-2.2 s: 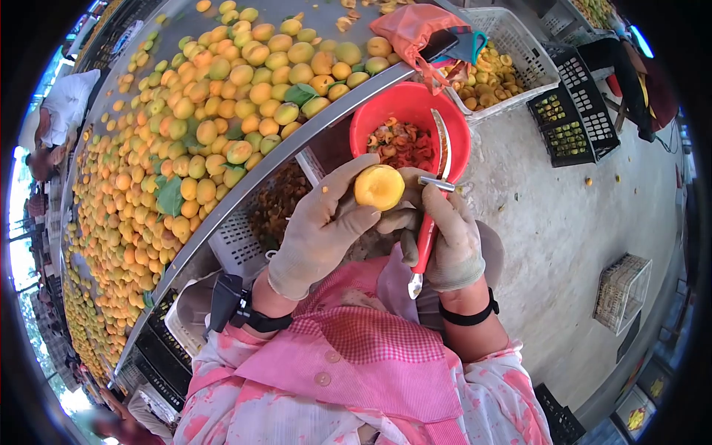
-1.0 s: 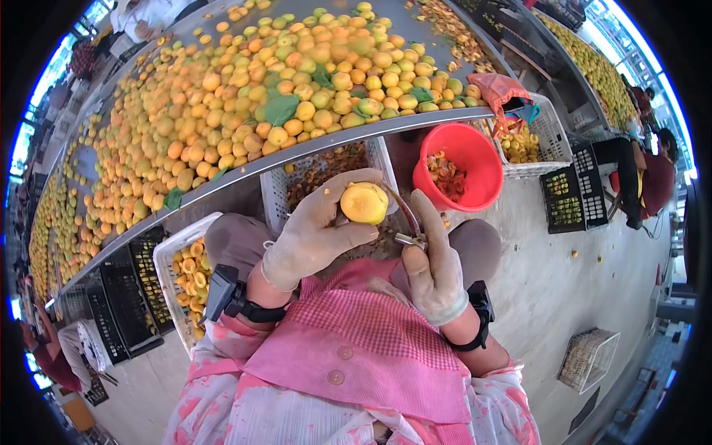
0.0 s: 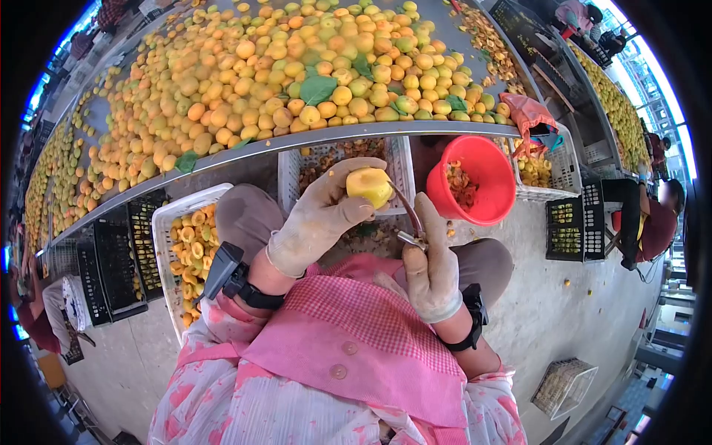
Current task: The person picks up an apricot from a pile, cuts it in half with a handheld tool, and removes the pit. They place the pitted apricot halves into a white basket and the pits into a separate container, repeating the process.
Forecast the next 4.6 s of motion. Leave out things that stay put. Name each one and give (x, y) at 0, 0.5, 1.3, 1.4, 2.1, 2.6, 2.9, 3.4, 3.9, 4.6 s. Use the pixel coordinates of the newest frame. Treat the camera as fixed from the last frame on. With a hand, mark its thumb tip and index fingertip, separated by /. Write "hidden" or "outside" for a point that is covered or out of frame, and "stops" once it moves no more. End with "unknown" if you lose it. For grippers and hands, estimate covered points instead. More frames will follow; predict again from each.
red-handled curved pitting knife: (416, 234) (407, 236) (403, 230) (399, 228) (395, 217) (394, 217) (394, 208) (391, 218) (396, 224) (389, 207)
yellow apricot: (368, 187) (375, 201) (381, 202) (381, 202) (379, 194) (380, 182) (369, 187) (354, 175) (374, 189) (375, 184)
left hand: (369, 204)/(380, 164) (387, 225)/(390, 180) (384, 215)/(391, 184) (386, 218)/(391, 185) (380, 194)/(389, 181) (376, 187)/(384, 167) (377, 193)/(384, 172) (340, 168)/(368, 160) (364, 193)/(385, 170) (370, 181)/(385, 165)
right hand: (407, 249)/(426, 196) (397, 253)/(414, 200) (397, 245)/(414, 194) (396, 246)/(411, 196) (393, 230)/(411, 186) (387, 221)/(407, 176) (393, 222)/(399, 180) (387, 229)/(399, 181) (385, 235)/(408, 184) (380, 221)/(406, 175)

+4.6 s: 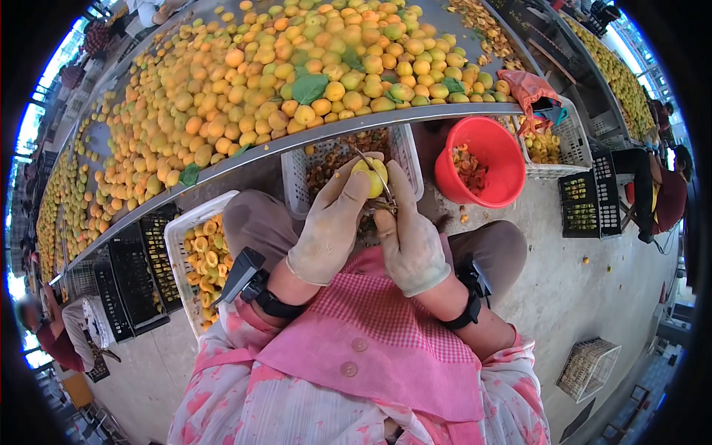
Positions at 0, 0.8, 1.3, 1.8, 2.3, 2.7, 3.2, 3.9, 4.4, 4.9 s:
red-handled curved pitting knife: (387, 199) (388, 203) (385, 203) (388, 205) (386, 205) (383, 203) (381, 218) (386, 230) (378, 250) (386, 264)
yellow apricot: (369, 177) (373, 183) (368, 184) (369, 185) (367, 187) (369, 188) (359, 196) (372, 221) (370, 244) (368, 255)
left hand: (362, 175)/(379, 157) (362, 181)/(382, 166) (358, 176)/(374, 163) (357, 176)/(378, 166) (356, 180)/(376, 175) (358, 179)/(374, 177) (378, 205)/(370, 180) (395, 239)/(383, 208) (389, 259)/(385, 226) (381, 270)/(384, 240)
right hand: (379, 214)/(402, 164) (378, 215)/(399, 169) (375, 216)/(399, 168) (379, 217)/(399, 166) (377, 215)/(393, 172) (372, 213)/(390, 172) (370, 226)/(384, 180) (374, 248)/(365, 192) (376, 276)/(355, 230) (373, 287)/(352, 240)

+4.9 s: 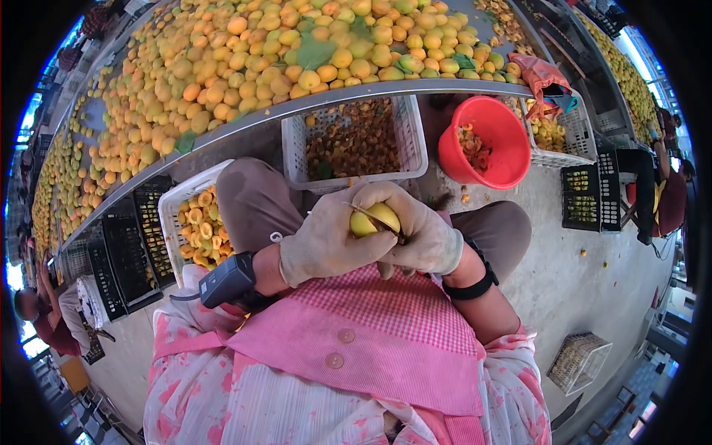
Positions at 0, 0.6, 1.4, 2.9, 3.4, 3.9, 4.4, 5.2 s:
red-handled curved pitting knife: (394, 233) (406, 214) (400, 229) (355, 217) (192, 255) (233, 246) (311, 182) (308, 185)
yellow apricot: (375, 221) (391, 200) (390, 214) (323, 195) (185, 283) (186, 235) (278, 193) (274, 192)
left hand: (389, 238)/(392, 207) (398, 224)/(377, 197) (385, 230)/(379, 205) (330, 210)/(342, 195) (183, 281)/(185, 265) (185, 239)/(186, 213) (288, 207)/(271, 164) (265, 205)/(269, 167)
right hand: (379, 257)/(358, 204) (386, 245)/(376, 181) (381, 249)/(376, 194) (331, 230)/(318, 158) (182, 278)/(173, 234) (216, 255)/(216, 249) (279, 172)/(284, 170) (281, 190)/(287, 159)

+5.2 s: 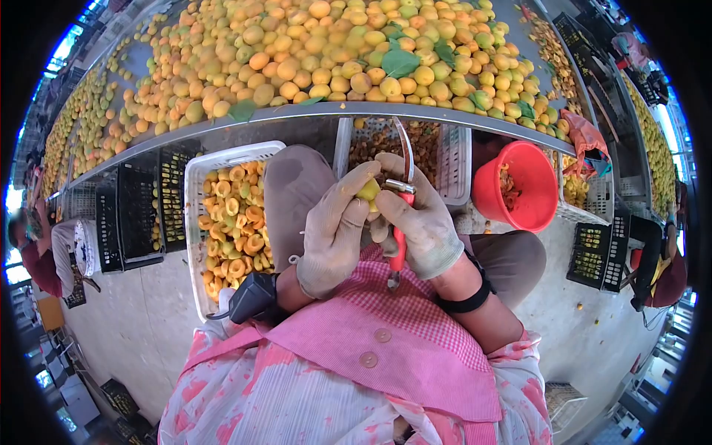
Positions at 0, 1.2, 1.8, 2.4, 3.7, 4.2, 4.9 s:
red-handled curved pitting knife: (404, 197) (375, 178) (378, 191) (470, 197) (538, 214) (544, 182) (534, 185)
yellow apricot: (369, 194) (303, 197) (346, 196) (363, 191) (418, 231) (415, 238) (412, 255)
left hand: (363, 206)/(370, 168) (308, 209)/(301, 172) (348, 206)/(345, 168) (367, 202)/(374, 171) (427, 215)/(427, 197) (431, 245)/(429, 198) (427, 266)/(439, 229)
right hand: (382, 195)/(381, 164) (345, 173)/(340, 142) (359, 197)/(361, 164) (446, 202)/(442, 228) (494, 184)/(472, 217) (507, 165)/(500, 205) (501, 173)/(495, 214)

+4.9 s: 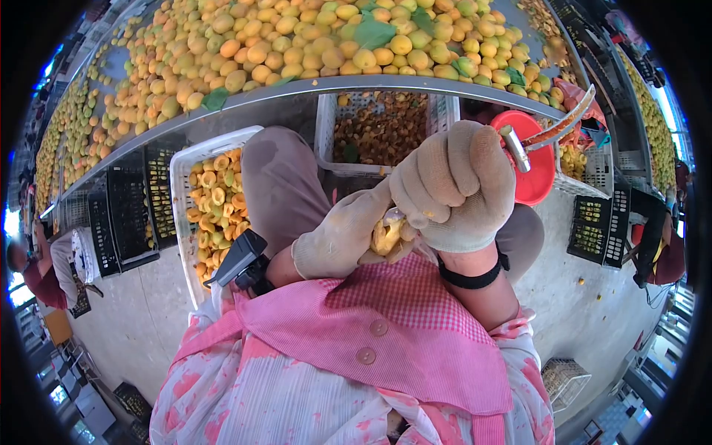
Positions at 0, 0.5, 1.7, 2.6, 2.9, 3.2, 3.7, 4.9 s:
red-handled curved pitting knife: (518, 148) (507, 161) (384, 124) (458, 89) (499, 54) (499, 18) outside (445, 137)
yellow apricot: (387, 235) (384, 243) (340, 123) hidden hidden hidden hidden hidden
left hand: (405, 246)/(415, 204) (388, 245)/(396, 216) (332, 115)/(348, 115) (233, 145)/(222, 145) (253, 107)/(245, 102) (305, 69)/(306, 65) (330, 54)/(333, 49) (395, 152)/(394, 93)
right hand: (475, 134)/(473, 185) (448, 168)/(446, 209) (354, 133)/(353, 113) (434, 92)/(434, 85) (476, 54)/(477, 53) (480, 19)/(482, 21) outside (455, 146)/(432, 142)

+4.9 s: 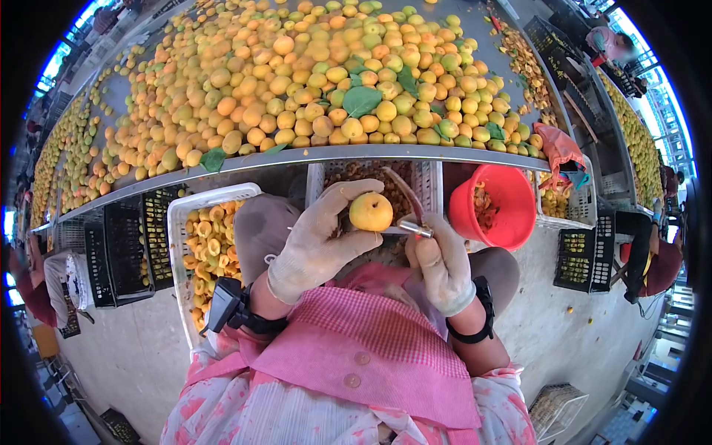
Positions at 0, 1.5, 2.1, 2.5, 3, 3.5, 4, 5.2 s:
red-handled curved pitting knife: (418, 228) (414, 270) (414, 264) (413, 261) (406, 258) (405, 256) (398, 251) (391, 280)
orange-yellow apricot: (370, 212) (389, 245) (390, 243) (388, 239) (382, 235) (383, 233) (375, 231) (375, 266)
left hand: (375, 241)/(376, 186) (383, 263)/(400, 220) (397, 266)/(393, 219) (397, 262)/(392, 215) (392, 255)/(382, 210) (391, 256)/(378, 203) (377, 245)/(381, 208) (386, 281)/(377, 243)
right hand: (425, 241)/(409, 228) (402, 280)/(408, 260) (398, 277)/(408, 258) (397, 273)/(407, 254) (388, 271)/(400, 250) (386, 267)/(397, 241) (385, 264)/(394, 247) (369, 290)/(364, 242)

